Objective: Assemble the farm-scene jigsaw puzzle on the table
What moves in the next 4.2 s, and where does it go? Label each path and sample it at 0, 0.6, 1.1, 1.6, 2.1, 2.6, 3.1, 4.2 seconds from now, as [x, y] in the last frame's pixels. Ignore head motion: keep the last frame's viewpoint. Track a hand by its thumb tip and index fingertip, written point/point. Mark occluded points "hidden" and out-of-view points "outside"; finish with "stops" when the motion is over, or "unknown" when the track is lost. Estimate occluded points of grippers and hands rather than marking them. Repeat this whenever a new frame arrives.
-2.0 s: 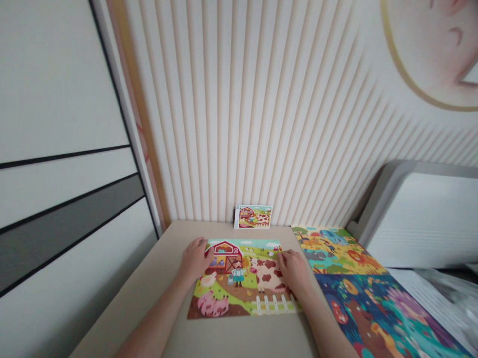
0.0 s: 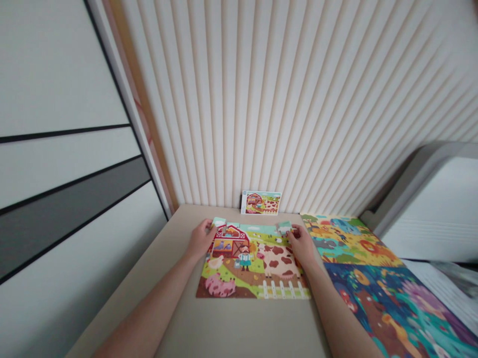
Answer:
stack of farm puzzle pieces: [219, 222] [231, 225] [231, 228] [235, 224] [243, 230] [244, 230] [244, 233] [244, 234]
light-blue sky puzzle pieces: [285, 228] [278, 226] [272, 229] [272, 229] [265, 227] stops
left hand: [216, 226]/[216, 226] [226, 229]/[227, 227] [231, 234]/[230, 234] [233, 233]/[235, 232] [238, 236]/[237, 239] [240, 238]/[240, 227] [241, 239]/[243, 229] [242, 240]/[245, 230]
right hand: [290, 231]/[290, 227] [286, 230]/[284, 227] [275, 237]/[274, 224] [272, 236]/[272, 223] [271, 236]/[270, 223] [278, 230]/[276, 223] [277, 231]/[276, 225] [276, 230]/[276, 227]

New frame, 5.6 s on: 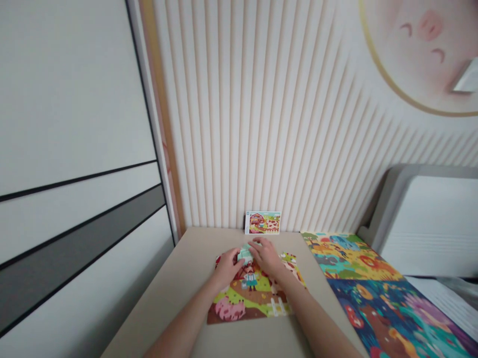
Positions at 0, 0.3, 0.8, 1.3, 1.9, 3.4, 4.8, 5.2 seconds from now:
stack of farm puzzle pieces: [243, 254] [238, 245] [240, 248] [238, 248] [238, 249] [244, 251] [246, 256] [245, 256]
left hand: [244, 259]/[245, 256] [238, 251]/[238, 251] [238, 251]/[238, 244] [237, 249]/[237, 246] [237, 252]/[235, 236] [241, 257]/[243, 242] [244, 260]/[246, 252] [243, 259]/[246, 252]
right hand: [252, 249]/[249, 242] [257, 247]/[254, 243] [250, 254]/[248, 241] [249, 256]/[249, 245] [263, 238]/[263, 235] [254, 244]/[249, 243] [286, 258]/[287, 252] [289, 251]/[286, 247]

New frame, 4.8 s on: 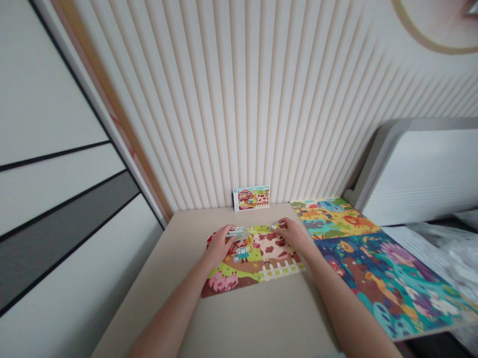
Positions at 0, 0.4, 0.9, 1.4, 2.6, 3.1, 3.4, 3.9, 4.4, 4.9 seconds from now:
cow-patterned puzzle pieces: [280, 226] [276, 222] [271, 229] [270, 228] [264, 228] [272, 221] [255, 231] [262, 227] [258, 227] hidden
left hand: [235, 237]/[237, 229] [235, 236]/[237, 229] [235, 236]/[237, 230] [235, 236]/[237, 230] [233, 236]/[236, 225] [233, 236]/[236, 225] [233, 236]/[237, 226] [233, 236]/[237, 224] [247, 244]/[244, 222] [243, 246]/[245, 224]
right hand: [276, 229]/[278, 224] [279, 222]/[276, 219] [273, 231]/[269, 225] [278, 237]/[271, 229] [261, 234]/[266, 225] [268, 227]/[268, 219] [253, 236]/[254, 223] [259, 230]/[259, 217] [255, 229]/[256, 219] [249, 244]/[248, 221]

